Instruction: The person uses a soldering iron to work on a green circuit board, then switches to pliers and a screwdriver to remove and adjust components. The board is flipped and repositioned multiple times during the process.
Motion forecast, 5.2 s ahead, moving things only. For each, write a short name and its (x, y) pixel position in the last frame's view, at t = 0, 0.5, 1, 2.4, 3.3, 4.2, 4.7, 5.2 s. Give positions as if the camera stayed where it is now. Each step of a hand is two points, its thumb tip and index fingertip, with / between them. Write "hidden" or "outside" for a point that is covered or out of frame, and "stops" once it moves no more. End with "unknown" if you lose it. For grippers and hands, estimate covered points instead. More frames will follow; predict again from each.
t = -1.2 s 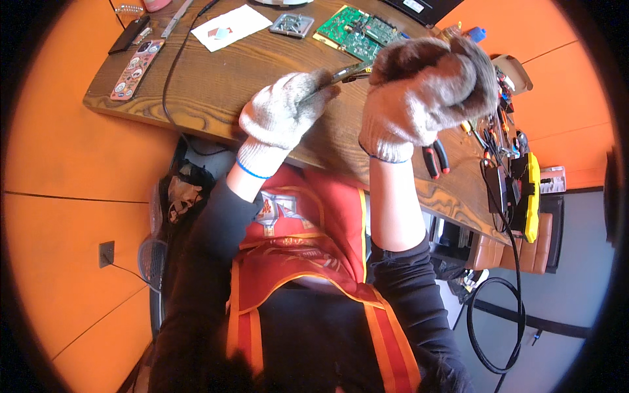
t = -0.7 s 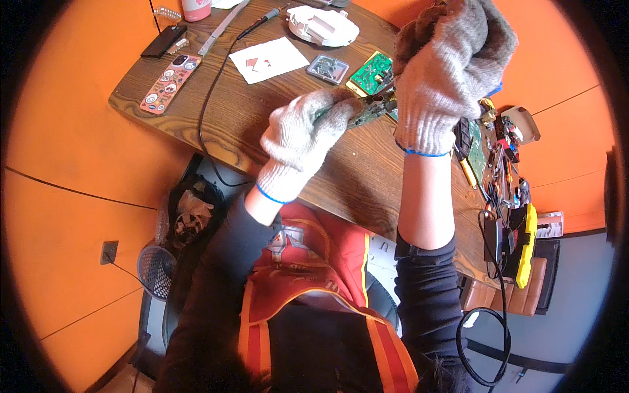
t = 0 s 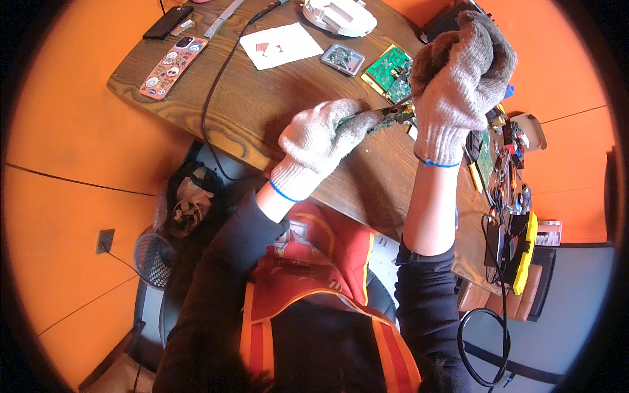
green circuit board with rectangular cutout: (383, 118) (381, 118) (382, 121) (387, 130) (377, 116) (389, 129) (387, 129) (389, 134)
red-handled screwdriver: (406, 99) (402, 106) (408, 138) (422, 130) (409, 134) (432, 144) (445, 145) (438, 136)
left hand: (367, 122)/(356, 107) (360, 114)/(355, 106) (358, 114)/(361, 106) (379, 148)/(367, 129) (362, 116)/(356, 102) (379, 147)/(370, 126) (379, 146)/(370, 125) (371, 138)/(367, 123)
right hand: (472, 14)/(469, 8) (490, 67)/(490, 57) (455, 175)/(474, 160) (513, 138)/(475, 142) (439, 209)/(417, 176) (517, 164)/(493, 181) (504, 133)/(491, 141) (524, 122)/(498, 147)

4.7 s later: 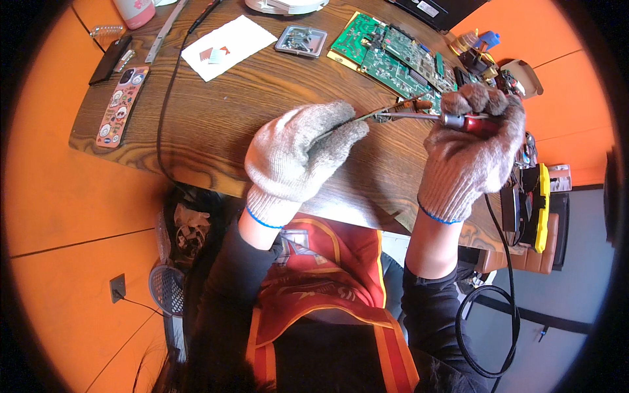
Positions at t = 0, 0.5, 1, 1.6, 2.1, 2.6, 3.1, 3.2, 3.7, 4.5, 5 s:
green circuit board with rectangular cutout: (369, 115) (373, 120) (368, 117) (369, 118) (367, 110) (345, 113) (362, 107) (357, 127) (438, 207) (343, 144) (358, 177)
red-handled screwdriver: (444, 119) (435, 113) (454, 139) (425, 128) (433, 105) (449, 101) (428, 123) (411, 131) (421, 169) (428, 209) (431, 225)
left hand: (362, 138)/(347, 114) (351, 132)/(342, 112) (351, 131)/(340, 111) (362, 138)/(347, 116) (354, 126)/(342, 110) (316, 93)/(313, 79) (342, 95)/(335, 71) (350, 111)/(354, 85) (391, 161)/(402, 137) (287, 82)/(286, 89) (308, 139)/(294, 139)
right hand: (513, 95)/(499, 107) (539, 83)/(513, 119) (557, 134)/(521, 183) (562, 150)/(501, 177) (528, 81)/(515, 87) (475, 105)/(491, 80) (428, 148)/(441, 124) (414, 154)/(426, 133) (364, 201)/(360, 186) (419, 227)/(418, 217) (411, 241)/(420, 222)

